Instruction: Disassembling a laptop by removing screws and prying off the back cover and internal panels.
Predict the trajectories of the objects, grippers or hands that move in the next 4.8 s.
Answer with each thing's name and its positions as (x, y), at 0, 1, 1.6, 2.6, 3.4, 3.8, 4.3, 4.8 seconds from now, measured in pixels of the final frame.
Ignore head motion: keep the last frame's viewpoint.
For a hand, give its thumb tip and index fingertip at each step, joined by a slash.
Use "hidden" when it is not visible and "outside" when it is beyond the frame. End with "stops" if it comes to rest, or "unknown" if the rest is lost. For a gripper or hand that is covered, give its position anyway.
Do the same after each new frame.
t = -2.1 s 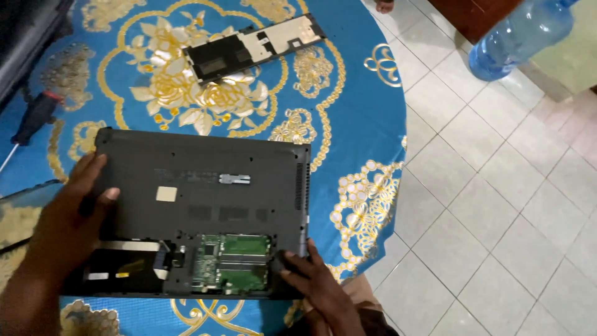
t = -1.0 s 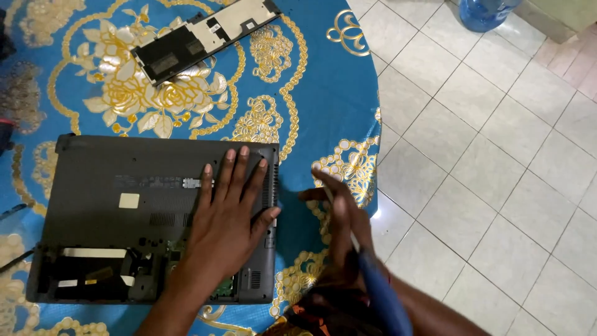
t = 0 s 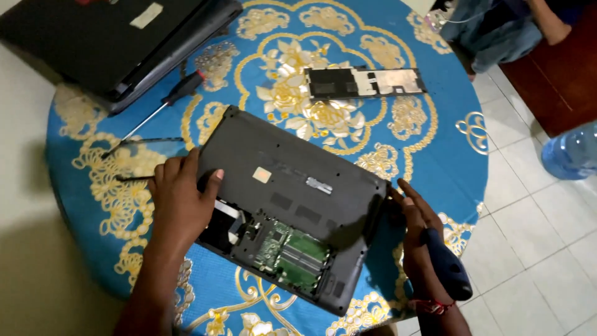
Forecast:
dark gray laptop with open bays: (284, 207) (282, 198) (285, 198) (277, 202) (279, 196) stops
blue-handled screwdriver: (438, 252) (368, 240) (355, 297) (364, 304) (356, 293) (360, 289) stops
clear drive caddy with black rails: (147, 159) (147, 159) (147, 159) (147, 159) (143, 156) (215, 202) (249, 235) (254, 236)
left hand: (223, 175)/(197, 151) (234, 183)/(214, 149) (231, 181)/(212, 148) (230, 253)/(204, 208) (140, 178)/(137, 174) (177, 220)/(180, 212) (251, 268)/(246, 222) (251, 264)/(251, 221)
right hand: (411, 197)/(404, 177) (364, 198)/(381, 168) (317, 311)/(334, 246) (350, 285)/(369, 228) (354, 272)/(365, 239) (358, 267)/(367, 236) (356, 263)/(365, 234) (355, 262)/(364, 234)

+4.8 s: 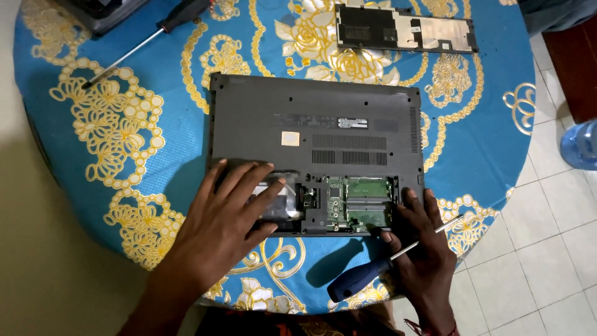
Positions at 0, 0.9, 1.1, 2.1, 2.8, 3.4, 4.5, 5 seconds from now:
clear drive caddy with black rails: (272, 198) (262, 203) (263, 203) (261, 205) (266, 203) (266, 207) hidden (258, 205)
left hand: (274, 228)/(279, 183) (287, 238)/(304, 201) (286, 235)/(304, 203) (281, 251)/(262, 195) (281, 231)/(268, 181) (263, 181)/(257, 145) (293, 189)/(295, 162) (214, 208)/(202, 173)

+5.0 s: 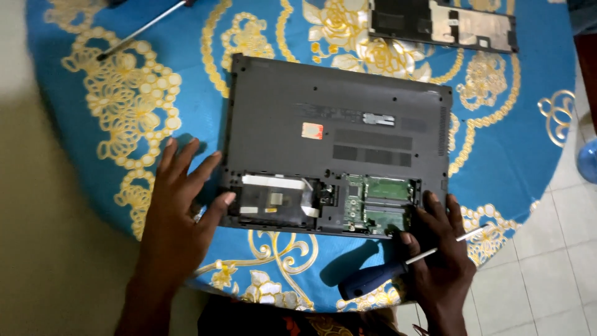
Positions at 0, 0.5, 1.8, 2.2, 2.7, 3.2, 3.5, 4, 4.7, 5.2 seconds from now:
blue-handled screwdriver: (397, 267) (395, 265) (395, 265) (396, 265) (401, 261) (411, 254) (370, 203) (352, 194) (345, 187) (368, 191)
left hand: (231, 199)/(220, 161) (251, 203)/(250, 178) (238, 222)/(236, 215) (241, 221)/(237, 222) (241, 219)/(237, 221) (245, 227)/(243, 212) (244, 228)/(241, 211) (245, 223)/(243, 214) (246, 225)/(242, 213) (244, 226)/(253, 221)
right hand: (401, 239)/(417, 216) (402, 241)/(414, 216) (399, 237)/(413, 214) (400, 238)/(412, 214) (471, 239)/(475, 201) (323, 232)/(313, 231) (283, 210)/(279, 216) (266, 214)/(273, 220) (260, 210)/(270, 220) (283, 211)/(288, 222)

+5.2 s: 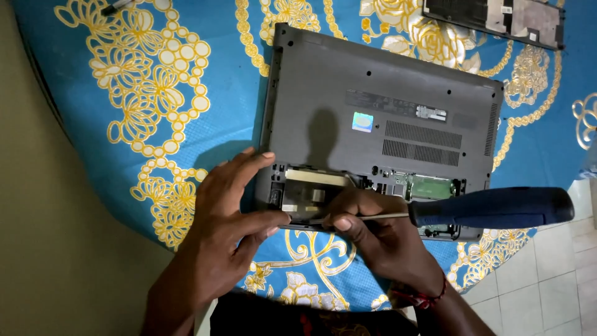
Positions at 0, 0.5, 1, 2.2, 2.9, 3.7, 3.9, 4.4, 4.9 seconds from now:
dark gray laptop with open bays: (381, 136) (381, 136) (381, 136) (381, 136) (381, 136) (381, 136) (381, 136) (403, 157) (458, 175)
blue-handled screwdriver: (438, 211) (435, 208) (453, 209) (480, 233) (491, 228) (469, 251) (466, 273) (554, 331) (545, 334)
left hand: (278, 232)/(288, 226) (268, 234)/(287, 234) (285, 243)/(304, 223) (278, 239)/(308, 230) (274, 237)/(310, 232) (276, 237)/(310, 233) (281, 235)/(314, 230) (323, 265)/(328, 204) (306, 243)/(307, 170)
right hand: (332, 222)/(331, 232) (329, 226)/(327, 233) (348, 220)/(348, 231) (370, 231)/(374, 242) (384, 230)/(382, 241) (358, 243)/(360, 249) (361, 249)/(372, 261) (545, 249)/(515, 238) (557, 253)/(527, 236)

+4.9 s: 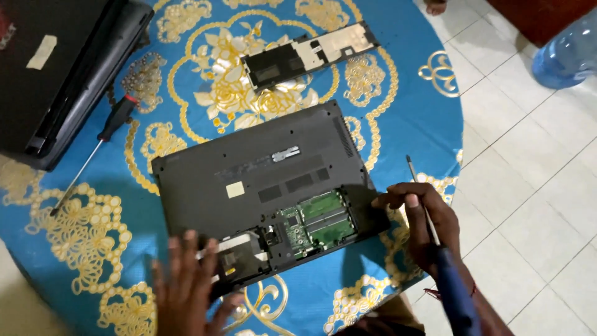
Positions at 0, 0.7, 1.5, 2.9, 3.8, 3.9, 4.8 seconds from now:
dark gray laptop with open bays: (266, 196) (240, 207) stops
blue-handled screwdriver: (445, 266) (357, 104) (334, 94) (373, 286) (461, 233) (436, 202) (387, 143)
black laptop access cover panel: (310, 55) (310, 55) (304, 65) (275, 208) (106, 207) (116, 212) (172, 193)
left hand: (235, 295)/(208, 243) (176, 263)/(171, 236) (178, 260)/(171, 236) (308, 310)/(241, 244) (159, 297)/(127, 257) (162, 296)/(138, 259) (188, 271)/(126, 245)
right hand: (410, 195)/(392, 194) (336, 65)/(334, 61) (326, 75)/(323, 58) (312, 236)/(305, 241) (406, 166)/(408, 160) (397, 149)/(401, 148) (370, 126)/(365, 117)

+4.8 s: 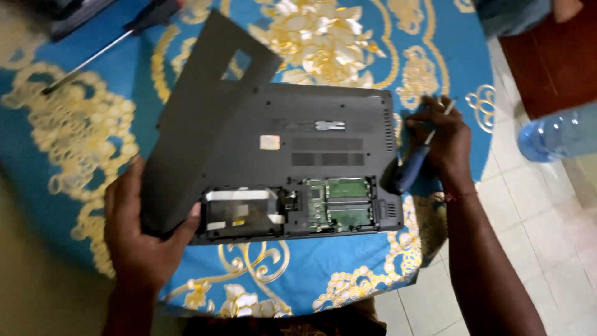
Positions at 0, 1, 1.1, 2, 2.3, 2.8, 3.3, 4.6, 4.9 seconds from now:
blue-handled screwdriver: (419, 157) (364, 250) (390, 249) (433, 297) (436, 303) (444, 301) (444, 294) (443, 281) (443, 283)
black laptop access cover panel: (205, 121) (207, 117) (210, 116) (306, 302) (297, 295) (285, 277) (293, 277) (322, 277) (322, 277)
left hand: (194, 210)/(140, 157) (194, 208)/(137, 161) (195, 209)/(140, 161) (270, 335)/(287, 279) (263, 330)/(275, 278) (247, 307)/(271, 262) (253, 307)/(276, 263) (338, 233)/(348, 232) (343, 232)/(345, 230)
right hand: (410, 135)/(409, 124) (324, 200)/(326, 191) (353, 193)/(353, 185) (406, 231)/(397, 221) (400, 246)/(390, 234) (411, 235)/(388, 232) (415, 227)/(389, 227) (424, 221)/(392, 219) (419, 223)/(389, 222)

